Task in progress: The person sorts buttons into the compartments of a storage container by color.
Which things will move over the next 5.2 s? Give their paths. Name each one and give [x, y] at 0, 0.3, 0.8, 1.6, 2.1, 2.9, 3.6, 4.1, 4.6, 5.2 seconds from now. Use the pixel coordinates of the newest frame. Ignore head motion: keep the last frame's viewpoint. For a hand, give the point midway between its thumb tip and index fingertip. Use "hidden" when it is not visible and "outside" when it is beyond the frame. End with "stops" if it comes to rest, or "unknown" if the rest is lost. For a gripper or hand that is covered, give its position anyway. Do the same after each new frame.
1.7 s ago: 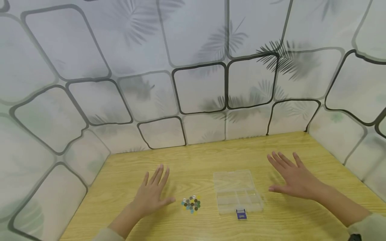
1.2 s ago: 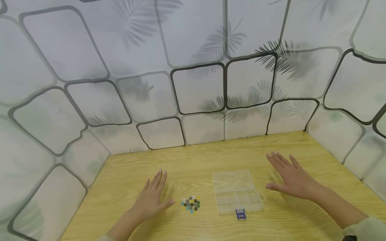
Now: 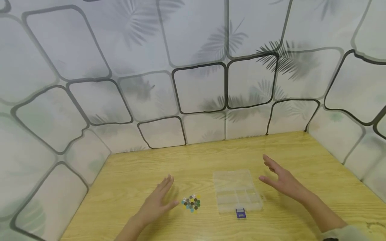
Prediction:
left hand: [176, 189] [178, 191] [182, 194] [183, 201] [183, 202] stops
right hand: [262, 165] [262, 165] [258, 167] [255, 172] [254, 177] [251, 179] stops

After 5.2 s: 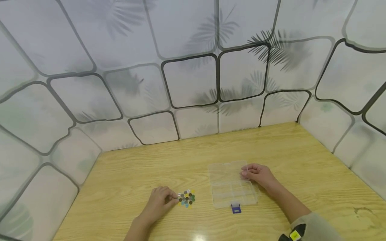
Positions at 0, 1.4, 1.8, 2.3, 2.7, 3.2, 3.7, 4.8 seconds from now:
light blue button: [178, 197] [177, 197] [178, 194] [187, 190] [188, 189] [193, 188] [202, 189] [225, 182]
left hand: [178, 200] [177, 198] [179, 195] [187, 192] [189, 190] [193, 190] [202, 188] [225, 183]
right hand: [242, 171] [248, 190] [249, 190] [250, 189] [250, 189] [248, 190] stops

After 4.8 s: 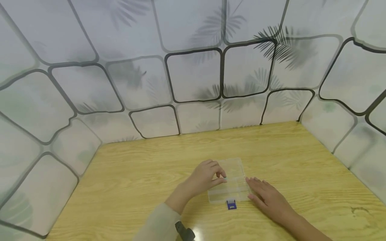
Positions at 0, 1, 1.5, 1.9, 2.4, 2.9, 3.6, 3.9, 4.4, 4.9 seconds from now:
light blue button: [226, 179] [242, 181] [242, 183] [241, 187] stops
left hand: [226, 179] [241, 180] [242, 182] [238, 180] [222, 178] [203, 177] [186, 192] [186, 197] stops

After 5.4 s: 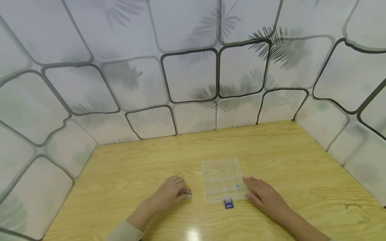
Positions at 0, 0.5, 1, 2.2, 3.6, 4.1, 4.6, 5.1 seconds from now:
light blue button: [190, 195] [206, 186] [225, 181] [237, 180] stops
left hand: [189, 196] [206, 185] [225, 181] [238, 179] [192, 178] [173, 182] [175, 189] [180, 196]

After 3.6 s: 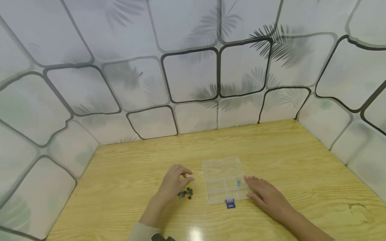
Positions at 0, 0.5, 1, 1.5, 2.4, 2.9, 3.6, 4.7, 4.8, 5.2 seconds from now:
light blue button: [180, 196] [180, 196] [180, 196] [180, 196] [182, 194] [193, 194] [219, 187] [241, 183] stops
left hand: [193, 178] [174, 182] [176, 189] [181, 196] [183, 195] [193, 193] [218, 187] [242, 182] [242, 181] [239, 181]

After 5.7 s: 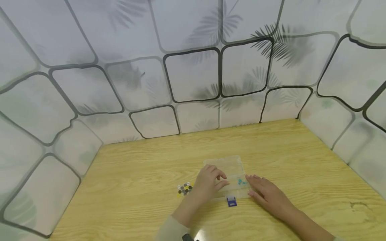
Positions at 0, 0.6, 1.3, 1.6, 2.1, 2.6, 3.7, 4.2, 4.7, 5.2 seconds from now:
left hand: [227, 180] [204, 180] [180, 178] [178, 183] [180, 186] [180, 187] [180, 186] [181, 186] [180, 185] [185, 183]

